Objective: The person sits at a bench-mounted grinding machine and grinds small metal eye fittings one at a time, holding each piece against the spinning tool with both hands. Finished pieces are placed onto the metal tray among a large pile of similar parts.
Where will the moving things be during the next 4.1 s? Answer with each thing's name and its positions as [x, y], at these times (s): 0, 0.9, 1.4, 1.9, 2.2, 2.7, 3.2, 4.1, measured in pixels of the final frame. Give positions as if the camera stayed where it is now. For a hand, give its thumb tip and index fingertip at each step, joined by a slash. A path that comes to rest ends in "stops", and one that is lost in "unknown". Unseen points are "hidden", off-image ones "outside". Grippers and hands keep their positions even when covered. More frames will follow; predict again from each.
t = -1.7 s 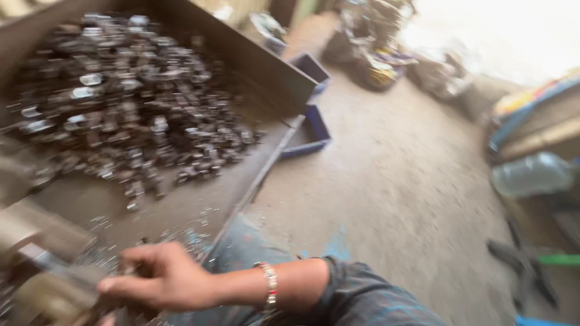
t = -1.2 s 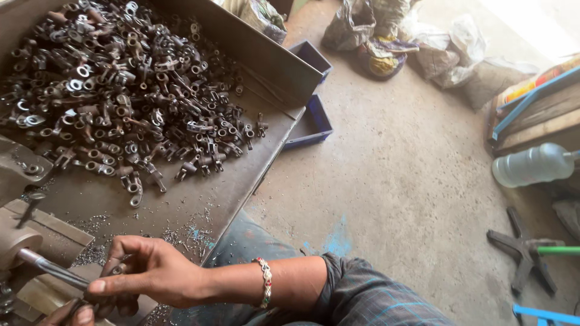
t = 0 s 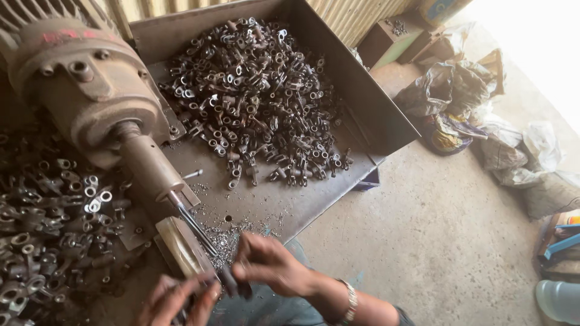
small metal eye fitting: hidden hidden [253, 249] [229, 249] [226, 248] [216, 236] hidden hidden
handful of metal eye fittings: hidden [154, 294] [150, 311] [183, 280] [177, 275] [168, 268] hidden hidden
left hand: [214, 279]/[209, 263] [186, 282]/[180, 271] [179, 291]/[178, 285] [221, 261]/[205, 248] [215, 259]/[199, 243] [206, 241]/[193, 228] [184, 270]/[167, 263] [218, 269]/[207, 258]
right hand: [236, 270]/[241, 267] [255, 229]/[255, 197] [244, 262]/[239, 240] [239, 233]/[235, 232] [239, 237]/[237, 234] [226, 224]/[227, 219] [250, 253]/[245, 240] [238, 198]/[237, 181]

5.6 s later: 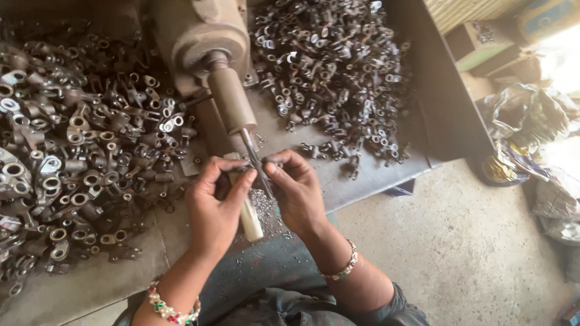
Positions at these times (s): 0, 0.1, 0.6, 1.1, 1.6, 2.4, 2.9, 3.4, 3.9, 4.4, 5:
small metal eye fitting: [257, 167] [262, 182] hidden hidden hidden hidden hidden hidden hidden hidden hidden
small metal eye fitting: [311, 149] [311, 149] [306, 155] [274, 199] [260, 167] hidden hidden hidden hidden hidden hidden
small metal eye fitting: hidden hidden hidden hidden hidden [323, 137] [275, 200] [259, 164] [199, 240] hidden hidden
small metal eye fitting: hidden hidden hidden hidden hidden hidden hidden hidden hidden [319, 157] [276, 201]
handful of metal eye fittings: [223, 184] [227, 194] [191, 215] [231, 211] [225, 182] [168, 234] [227, 212] [221, 181] [201, 229] [171, 220] [231, 211]
left hand: [251, 176]/[245, 169] [257, 191]/[248, 187] [207, 203]/[208, 201] [264, 203]/[255, 192] [253, 169]/[246, 162] [160, 197]/[164, 199] [265, 205]/[255, 190] [252, 168]/[246, 159] [187, 203]/[206, 205] [173, 192]/[171, 180] [266, 202]/[253, 188]
right hand: [273, 167]/[274, 164] [275, 181]/[275, 179] [296, 166]/[299, 144] [285, 197]/[281, 186] [272, 164]/[273, 160] [317, 144]/[312, 130] [288, 198]/[285, 187] [271, 162]/[267, 156] [322, 176]/[322, 162] [314, 159]/[313, 148] [287, 194]/[286, 189]

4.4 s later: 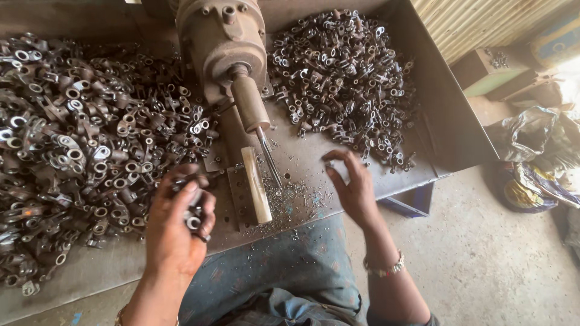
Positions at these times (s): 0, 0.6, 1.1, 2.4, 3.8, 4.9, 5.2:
small metal eye fitting: [328, 164] [287, 200] [276, 169] hidden hidden hidden hidden
small metal eye fitting: hidden [357, 170] [357, 170] [294, 197] [277, 176] [263, 240] [193, 236]
handful of metal eye fittings: [193, 210] [245, 206] [240, 180] hidden hidden hidden [189, 238]
left hand: [196, 185]/[195, 175] [277, 200]/[266, 186] [269, 171]/[259, 166] [284, 209]/[276, 184] [279, 179]/[273, 175] [243, 213]/[252, 216] [162, 203]/[186, 214]
right hand: [324, 166]/[323, 156] [297, 195]/[296, 190] [289, 166]/[290, 162] [306, 189]/[294, 211] [286, 154]/[287, 179] [332, 181]/[300, 196] [354, 134]/[384, 113]

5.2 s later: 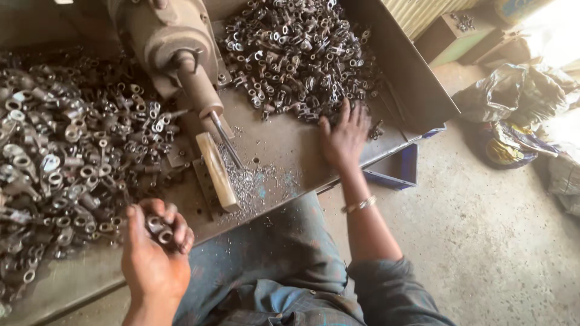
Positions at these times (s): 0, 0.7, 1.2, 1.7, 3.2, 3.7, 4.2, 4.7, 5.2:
small metal eye fitting: hidden [287, 133] [271, 229] [252, 192] hidden hidden hidden hidden hidden
small metal eye fitting: hidden hidden hidden hidden hidden [165, 131] [130, 186] [151, 189] [160, 185]
handful of metal eye fittings: [163, 235] [186, 226] [204, 217] [222, 207] hidden hidden hidden hidden hidden
left hand: [128, 205]/[156, 212] [175, 197]/[192, 205] [255, 231]/[249, 211] [250, 198]/[235, 188] [173, 145]/[160, 121] [171, 136]/[159, 126] [102, 187]/[104, 175] [135, 192]/[134, 177] [148, 193]/[143, 179]
right hand: [322, 111]/[347, 86] [286, 136]/[282, 133] [252, 197]/[244, 206] [258, 178]/[258, 179] [281, 197]/[279, 195] [287, 195]/[284, 193] [295, 187]/[292, 183] [301, 181]/[299, 175] [306, 182]/[304, 167]

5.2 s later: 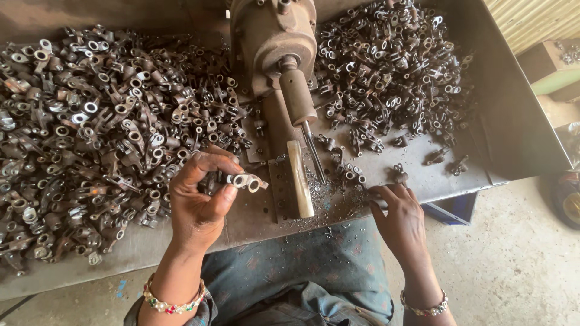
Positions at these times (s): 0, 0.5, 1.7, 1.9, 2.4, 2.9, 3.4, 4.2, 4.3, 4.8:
small metal eye fitting: [246, 182] [223, 162] hidden hidden hidden hidden hidden hidden hidden hidden
small metal eye fitting: [355, 176] [355, 176] [379, 179] [374, 195] [357, 217] [349, 216] [327, 200] [312, 173] [311, 173] [224, 183]
left hand: [235, 188]/[233, 173] [234, 161]/[229, 153] [215, 140]/[205, 145] [230, 158]/[217, 138] [325, 230]/[324, 208] [329, 229]/[333, 207] [312, 210]/[297, 201] [298, 197]/[289, 183] [295, 189]/[289, 178] [208, 199]/[197, 189]
right hand: [369, 203]/[371, 187] [365, 201]/[371, 181] [380, 193]/[385, 182] [377, 202]/[380, 192] [360, 226]/[357, 215] [348, 226]/[344, 217] [333, 203]/[330, 196] [319, 188]/[321, 183] [317, 183]/[318, 179] [359, 208]/[370, 190]

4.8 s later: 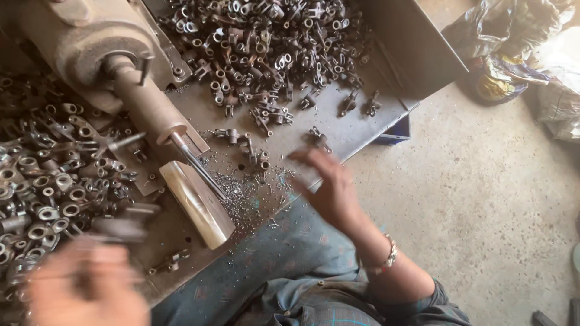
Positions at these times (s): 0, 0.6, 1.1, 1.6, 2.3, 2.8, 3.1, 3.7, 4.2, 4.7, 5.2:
small metal eye fitting: [319, 139] [250, 220] [236, 214] [231, 211] [206, 173] hidden hidden hidden hidden hidden hidden
small metal eye fitting: [261, 159] [261, 159] [261, 159] [261, 159] [261, 159] [261, 159] [271, 164] [242, 221] [231, 212] [209, 174] outside
left hand: [112, 251]/[94, 244] [216, 227]/[205, 207] [231, 223]/[217, 212] [229, 222]/[215, 215] [204, 185]/[195, 184] outside/[1, 280] [195, 237]/[182, 216] [238, 225]/[218, 207] [225, 214]/[212, 213] [202, 177]/[198, 170] [13, 227]/outside
right hand: [288, 183]/[291, 161] [266, 221]/[254, 205] [257, 213]/[248, 199] [249, 211]/[252, 203] [224, 173]/[226, 171] [275, 170]/[278, 154] [264, 172]/[263, 156] [249, 210]/[244, 210] [243, 197]/[246, 196] [220, 161]/[228, 158] [229, 115]/[235, 101]

